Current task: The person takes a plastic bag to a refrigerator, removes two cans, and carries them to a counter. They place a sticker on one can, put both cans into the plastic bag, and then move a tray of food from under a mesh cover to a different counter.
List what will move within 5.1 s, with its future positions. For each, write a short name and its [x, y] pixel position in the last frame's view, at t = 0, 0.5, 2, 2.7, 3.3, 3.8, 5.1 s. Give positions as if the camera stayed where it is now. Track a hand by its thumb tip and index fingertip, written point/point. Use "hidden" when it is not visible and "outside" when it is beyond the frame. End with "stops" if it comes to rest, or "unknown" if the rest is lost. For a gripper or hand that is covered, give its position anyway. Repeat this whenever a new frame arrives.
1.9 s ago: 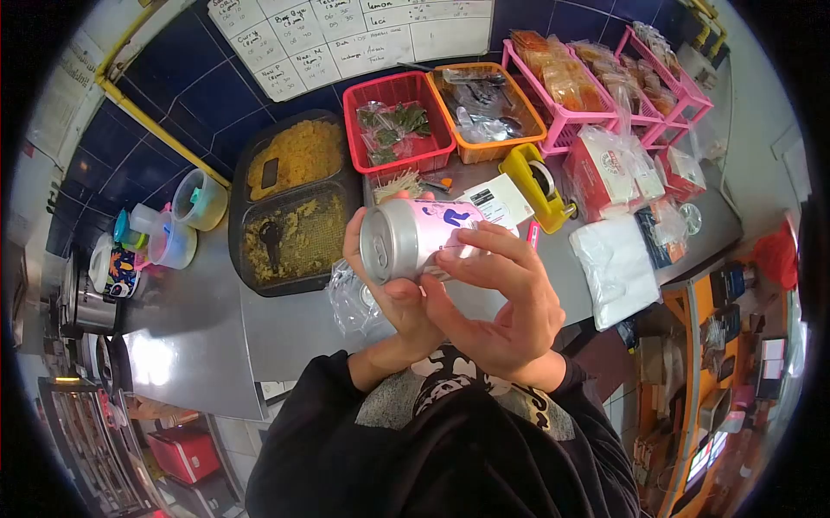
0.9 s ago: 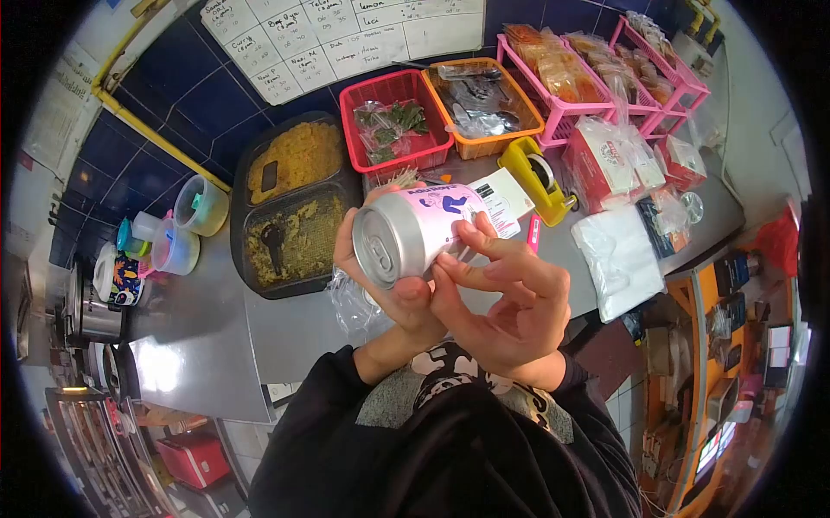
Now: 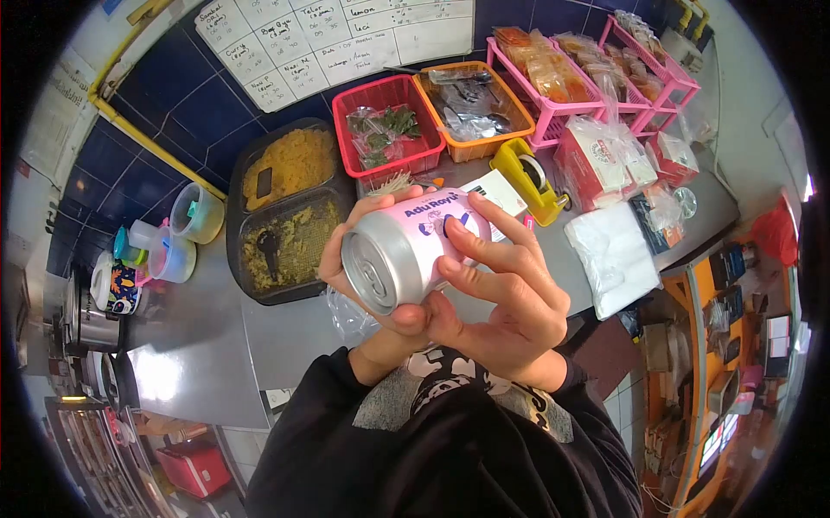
silver can with pink label: [414, 249] [428, 249] [442, 281] [437, 254] [434, 274] [428, 279] [463, 258]
left hand: [413, 328]/[339, 218] [416, 326]/[347, 220] [400, 399]/[354, 260] [486, 339]/[346, 283] [471, 369]/[330, 341] [465, 358]/[362, 359] [433, 243]/[453, 186]
right hand: [442, 286]/[452, 262] [447, 295]/[477, 249] [512, 266]/[568, 257] [494, 290]/[503, 277] [498, 290]/[512, 270] [487, 318]/[522, 302] [496, 280]/[492, 265]

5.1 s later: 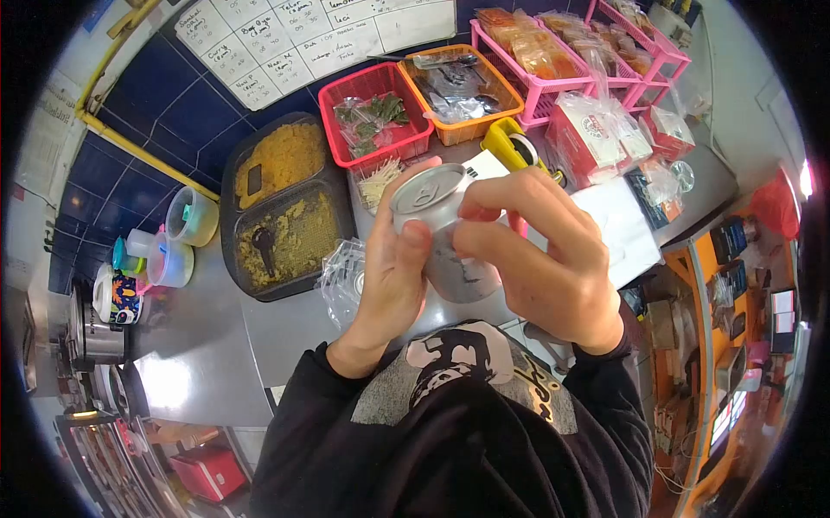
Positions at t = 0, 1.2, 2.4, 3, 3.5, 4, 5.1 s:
silver can with pink label: [444, 233] [371, 250] [336, 287] [345, 286] [345, 286] hidden [424, 181]
silver can with pink label: [350, 280] hidden hidden hidden hidden hidden [455, 210]
clear plastic bag: [344, 281] [344, 281] [337, 282] [354, 285] [348, 280] [310, 279] [432, 190]
left hand: [409, 219]/[433, 163] [383, 254]/[360, 209] [320, 297]/[306, 255] [327, 270]/[318, 258] [295, 253]/[293, 251] [395, 283]/[367, 258] [414, 154]/[424, 160]
right hand: [482, 255]/[474, 239] [471, 298]/[480, 216] [358, 315]/[325, 276] [334, 268]/[318, 249] [316, 240]/[309, 234] [314, 290]/[286, 277] [383, 245]/[402, 247]

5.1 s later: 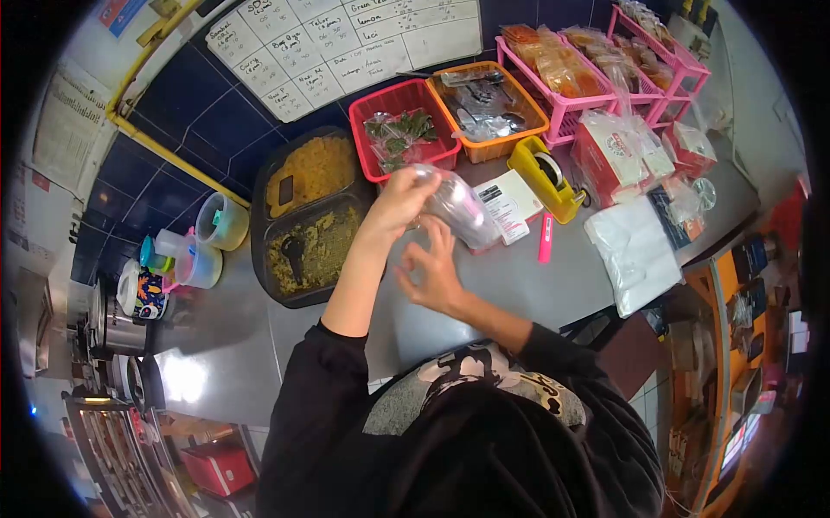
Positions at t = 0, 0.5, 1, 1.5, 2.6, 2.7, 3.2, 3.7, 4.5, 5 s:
silver can with pink label: [450, 201] [406, 243] [455, 310] hidden hidden hidden [402, 247] [399, 240] stops
silver can with pink label: [479, 229] [416, 278] hidden hidden hidden hidden hidden [415, 258] stops
clear plastic bag: [458, 208] [407, 260] [458, 312] [444, 341] [416, 274] [415, 262] [407, 250] [400, 248] stops
black mesh food cover: [310, 214] [310, 214] [310, 214] [310, 214] [310, 214] [310, 214] [310, 214] [309, 220] [280, 186] [297, 206]
left hand: [440, 174]/[450, 179] [415, 224]/[421, 219] [461, 340]/[461, 327] [440, 365]/[436, 352] [408, 271]/[396, 262] [403, 257]/[390, 247] [354, 253]/[356, 239] [305, 303]/[302, 302] [228, 253]/[237, 249] [254, 276]/[274, 275]
right hand: [409, 260]/[427, 263] [429, 238]/[470, 232] [452, 286]/[432, 278] [447, 352]/[435, 340] [401, 254]/[395, 256] [394, 245]/[394, 249] [396, 255]/[417, 216] [356, 336]/[358, 319] [302, 255]/[305, 244] [310, 280]/[306, 265]

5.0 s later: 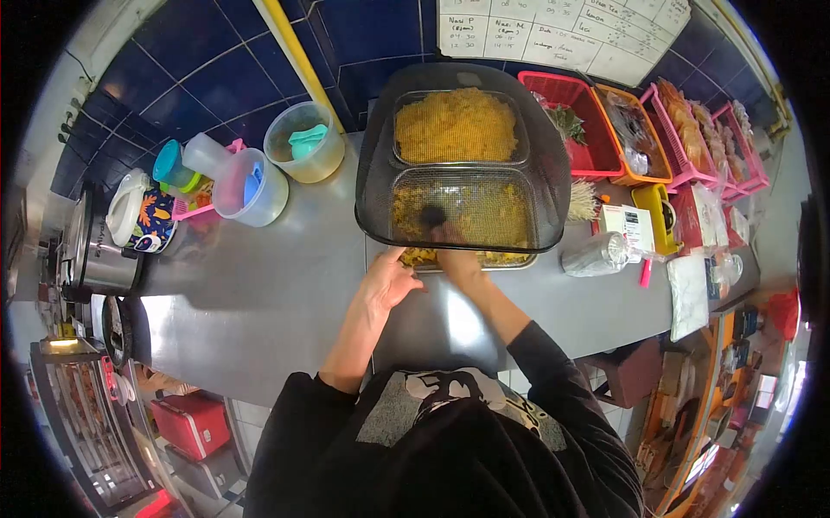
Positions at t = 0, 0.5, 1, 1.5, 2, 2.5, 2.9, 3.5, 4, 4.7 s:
black mesh food cover: [463, 161] [463, 164] [463, 163] [463, 164] [468, 163] [468, 167] [466, 166] [466, 162] [468, 146] [466, 104]
metal tray with yellow food scraps: [463, 220] [463, 220] [463, 220] [463, 220] [463, 220] [463, 220] [463, 220] [463, 220] [463, 220] [485, 234]
black serving scoop: [433, 218] [414, 210] [422, 202] [474, 217] [513, 250] [489, 258] [420, 240] [434, 236] [490, 159] hidden
left hand: [405, 237]/[417, 238] [402, 242]/[413, 244] [403, 238]/[415, 239] [404, 236]/[414, 235] [410, 239]/[427, 244] [409, 242]/[425, 243] [409, 247]/[421, 249] [406, 236]/[427, 241] [411, 202]/[439, 197] [365, 149]/[419, 143]
right hand: [443, 250]/[439, 231] [427, 236]/[423, 221] [437, 237]/[431, 223] [482, 250]/[479, 235] [504, 280]/[504, 271] [483, 282]/[489, 268] [418, 273]/[410, 260] [465, 242]/[454, 242] [512, 186]/[510, 171] [539, 261]/[548, 262]

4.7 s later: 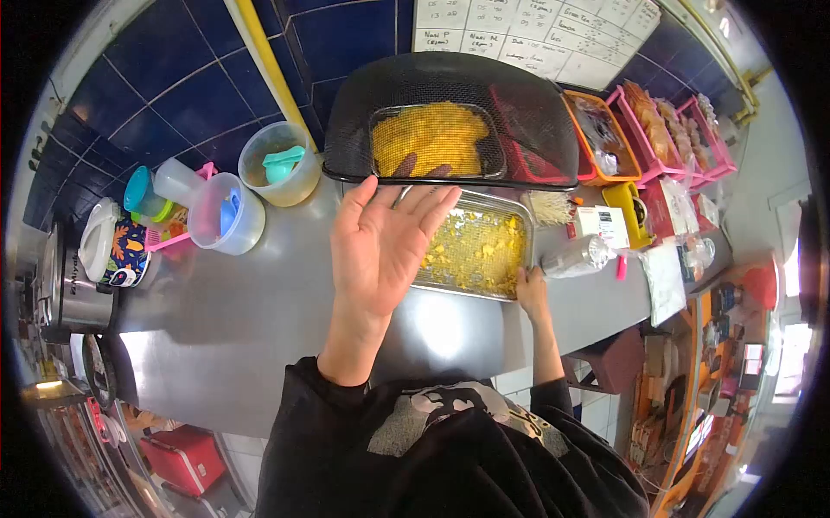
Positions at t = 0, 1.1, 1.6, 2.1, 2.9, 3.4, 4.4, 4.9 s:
black mesh food cover: [450, 122] [435, 200] stops
metal tray with yellow food scraps: [464, 245] [356, 456] [178, 448] [116, 444] [62, 375] [73, 391] hidden hidden
left hand: [369, 178]/[421, 170] [246, 455]/[247, 429] [207, 452]/[209, 434] [151, 421]/[159, 418] [76, 369]/[79, 370] [138, 480]/[134, 477] [345, 475]/[342, 465] [467, 457]/[462, 453]
right hand: [521, 267]/[530, 267] [442, 425]/[440, 413] [279, 429]/[284, 421] [179, 418]/[182, 404] [76, 352]/[77, 347] [72, 366]/[73, 356] outside [520, 501]/[523, 496]

